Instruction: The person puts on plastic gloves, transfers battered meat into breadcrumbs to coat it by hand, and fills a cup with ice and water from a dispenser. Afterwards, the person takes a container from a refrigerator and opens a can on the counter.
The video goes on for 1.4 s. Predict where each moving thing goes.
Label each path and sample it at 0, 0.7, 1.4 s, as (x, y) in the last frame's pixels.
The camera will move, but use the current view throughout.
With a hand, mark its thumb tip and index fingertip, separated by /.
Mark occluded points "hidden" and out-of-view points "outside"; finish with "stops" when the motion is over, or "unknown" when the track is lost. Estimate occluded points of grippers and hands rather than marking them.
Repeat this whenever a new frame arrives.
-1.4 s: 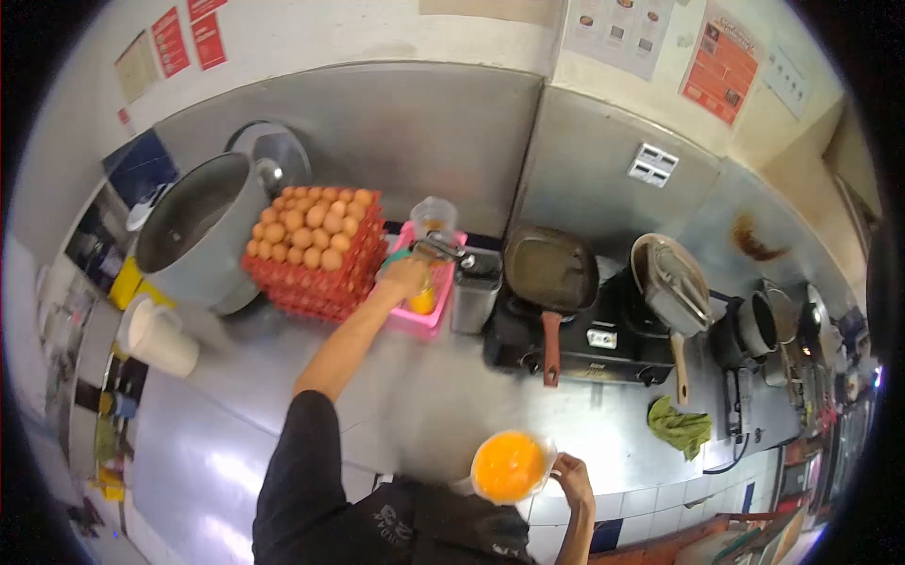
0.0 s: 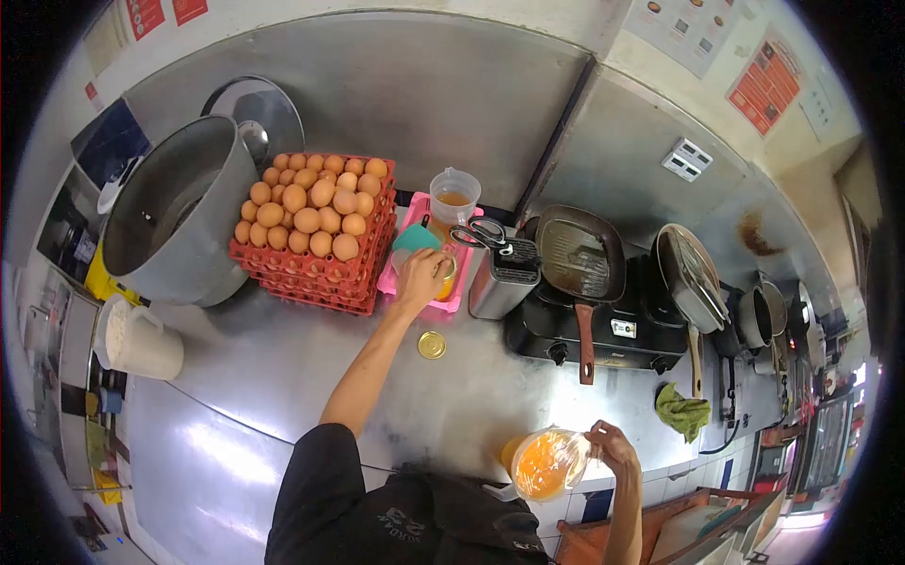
clear plastic cover: (557, 458) (549, 456) (512, 475)
left hand: (447, 263)/(448, 258) (413, 269)/(414, 268) (412, 265)/(415, 265)
right hand: (588, 433)/(593, 435) (538, 476)/(538, 466) (523, 437)/(521, 436)

